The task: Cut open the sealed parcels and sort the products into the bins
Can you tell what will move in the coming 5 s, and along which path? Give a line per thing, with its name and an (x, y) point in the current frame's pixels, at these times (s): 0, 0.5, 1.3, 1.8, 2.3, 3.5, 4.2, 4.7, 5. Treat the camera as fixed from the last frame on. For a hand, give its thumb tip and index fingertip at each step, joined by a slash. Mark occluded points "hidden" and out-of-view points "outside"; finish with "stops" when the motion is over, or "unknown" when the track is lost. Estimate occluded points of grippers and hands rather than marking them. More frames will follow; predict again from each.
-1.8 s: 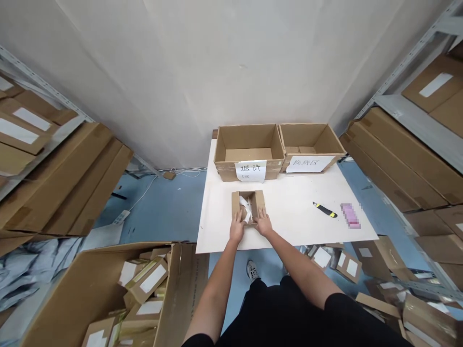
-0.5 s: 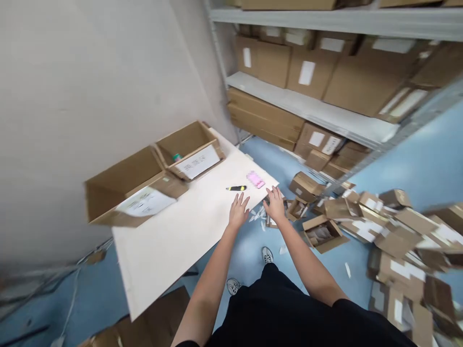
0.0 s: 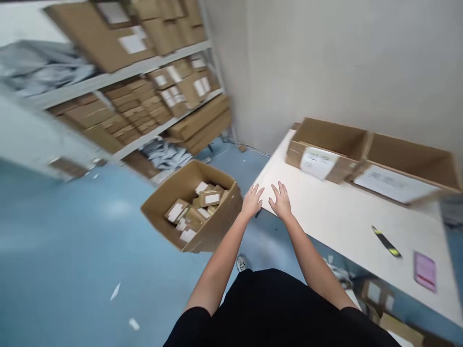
small cardboard parcel with yellow tape: hidden (193, 193) (208, 194) (198, 191) (223, 168) (317, 199) stops
black and yellow utility knife: (387, 243) (387, 243) (387, 243) (387, 243) (387, 243) (387, 243) (373, 228) (326, 191) (323, 193)
left hand: (260, 201)/(263, 189) (193, 205)/(191, 194) (205, 201)/(205, 197) (196, 200)/(191, 194) (217, 177)/(214, 168) (309, 204)/(313, 187) (312, 204)/(314, 187) (315, 207)/(316, 189) (317, 207)/(316, 189)
right hand: (270, 198)/(270, 185) (205, 195)/(199, 186) (215, 196)/(213, 189) (207, 194)/(204, 187) (232, 175)/(232, 166) (322, 208)/(326, 203) (372, 233)/(375, 227) (326, 195)/(323, 187) (321, 201)/(323, 191)

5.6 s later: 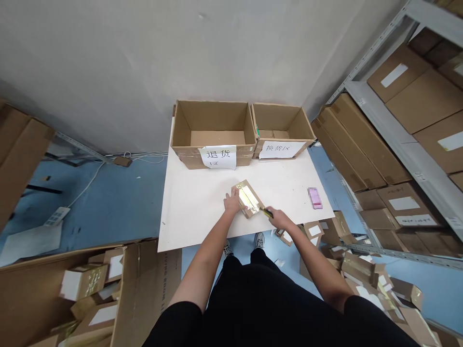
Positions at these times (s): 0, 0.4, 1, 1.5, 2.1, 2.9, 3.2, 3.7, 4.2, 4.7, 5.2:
small cardboard parcel with yellow tape: (248, 199) (244, 202) (246, 202) (246, 202) (251, 201) (244, 201) (245, 201) (245, 201) (246, 202) (231, 199) (233, 196)
black and yellow utility knife: (267, 213) (264, 193) (267, 194) (272, 202) (266, 201) (262, 187) (273, 192) (271, 202) (266, 199) (253, 200) (249, 198)
left hand: (247, 208)/(239, 188) (250, 208)/(236, 199) (254, 210)/(252, 199) (256, 209)/(251, 199) (248, 203)/(243, 193) (250, 211)/(246, 196) (255, 209)/(245, 197) (254, 208)/(244, 197) (251, 212)/(246, 200) (225, 204)/(222, 196) (230, 212)/(227, 201)
right hand: (269, 217)/(265, 208) (255, 202)/(265, 190) (267, 194)/(266, 190) (271, 201)/(268, 198) (262, 204)/(267, 198) (254, 195)/(260, 185) (271, 191)/(270, 189) (270, 203)/(268, 200) (258, 203)/(265, 195) (251, 194)/(252, 200) (246, 194)/(246, 198)

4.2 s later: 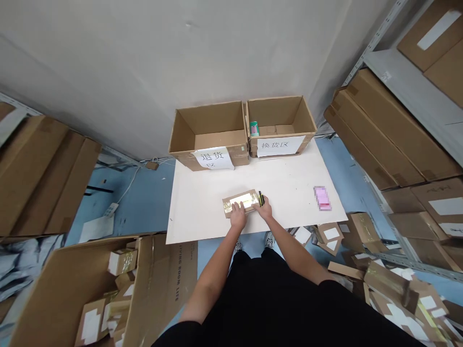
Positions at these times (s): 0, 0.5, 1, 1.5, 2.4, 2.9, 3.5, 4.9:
small cardboard parcel with yellow tape: (241, 202) (226, 199) (228, 196) (221, 201) (224, 200) (227, 198) hidden (244, 200)
black and yellow utility knife: (261, 200) (248, 200) (242, 199) (228, 196) (222, 192) (224, 189) (244, 196) (270, 203)
left hand: (246, 213)/(241, 200) (220, 204)/(218, 197) (226, 212)/(224, 201) (220, 214)/(220, 192) (227, 212)/(221, 193) (232, 210)/(222, 194) unknown
right hand: (253, 204)/(262, 195) (246, 194)/(248, 200) (238, 195)/(240, 199) (225, 196)/(227, 195) (222, 195)/(221, 187) (224, 193)/(222, 186) (244, 205)/(241, 194) (265, 197)/(268, 201)

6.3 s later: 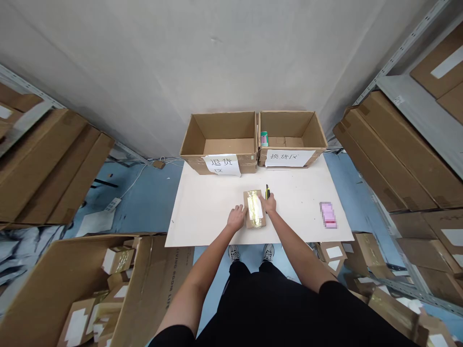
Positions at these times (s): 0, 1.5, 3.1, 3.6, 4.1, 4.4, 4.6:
small cardboard parcel with yellow tape: (254, 209) (248, 207) (238, 211) (235, 212) (239, 217) (237, 216) (236, 215)
black and yellow utility knife: (267, 194) (275, 220) (283, 215) stops
left hand: (243, 218)/(248, 208) (258, 216)/(250, 203) (233, 214)/(226, 210) (222, 213)/(223, 210) (225, 215)/(224, 209) (226, 216)/(227, 216) (222, 215)/(222, 209)
right hand: (258, 196)/(265, 196) (273, 219)/(275, 223) unknown

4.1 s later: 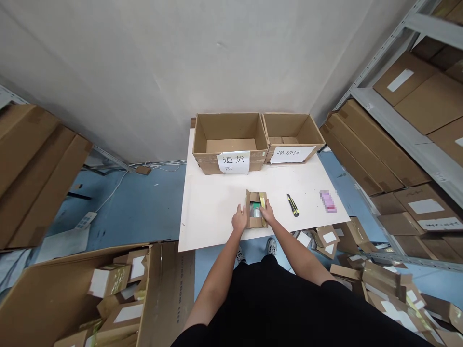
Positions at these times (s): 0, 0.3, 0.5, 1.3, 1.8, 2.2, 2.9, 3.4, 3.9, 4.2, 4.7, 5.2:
small cardboard parcel with yellow tape: (256, 210) (253, 210) (253, 208) (255, 211) (252, 209) (253, 208) (251, 208) (252, 208) (248, 206) (242, 203) (224, 206) (226, 208)
green and white product carton: (255, 209) (255, 209) (255, 209) (254, 211) (252, 207) (252, 205) (250, 204) (250, 202) (247, 203) (243, 198) (261, 200) (265, 197)
left hand: (244, 209)/(239, 205) (244, 210)/(243, 211) (240, 210)/(237, 205) (253, 231)/(253, 228) (251, 230)/(251, 228) (252, 227)/(252, 228) (251, 227)/(252, 228) (251, 227)/(252, 228) (248, 225)/(250, 223) (242, 221)/(242, 218) (221, 226)/(223, 225) (261, 204)/(262, 193)

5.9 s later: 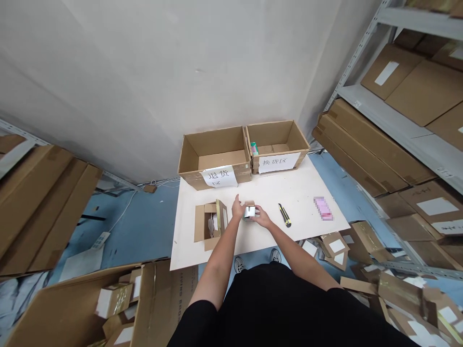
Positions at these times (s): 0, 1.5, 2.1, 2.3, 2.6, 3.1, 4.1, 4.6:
green and white product carton: (250, 211) (251, 216) (251, 222) (251, 222) (251, 222) (251, 222) (250, 216) (251, 214)
pale green tumbler: hidden (250, 198) (246, 186) (245, 179) (246, 175) (244, 178) (243, 201) (251, 210)
left hand: (245, 203)/(240, 195) (252, 222)/(246, 203) (253, 182)/(231, 156) (250, 175)/(228, 152) (249, 171)/(231, 145) (245, 168)/(229, 145) (245, 192)/(234, 182) (255, 215)/(249, 203)
right hand: (251, 217)/(252, 205) (249, 192)/(256, 184) (249, 191)/(247, 169) (242, 198)/(252, 166) (241, 196)/(257, 162) (242, 197)/(256, 164) (253, 214)/(253, 202) unknown

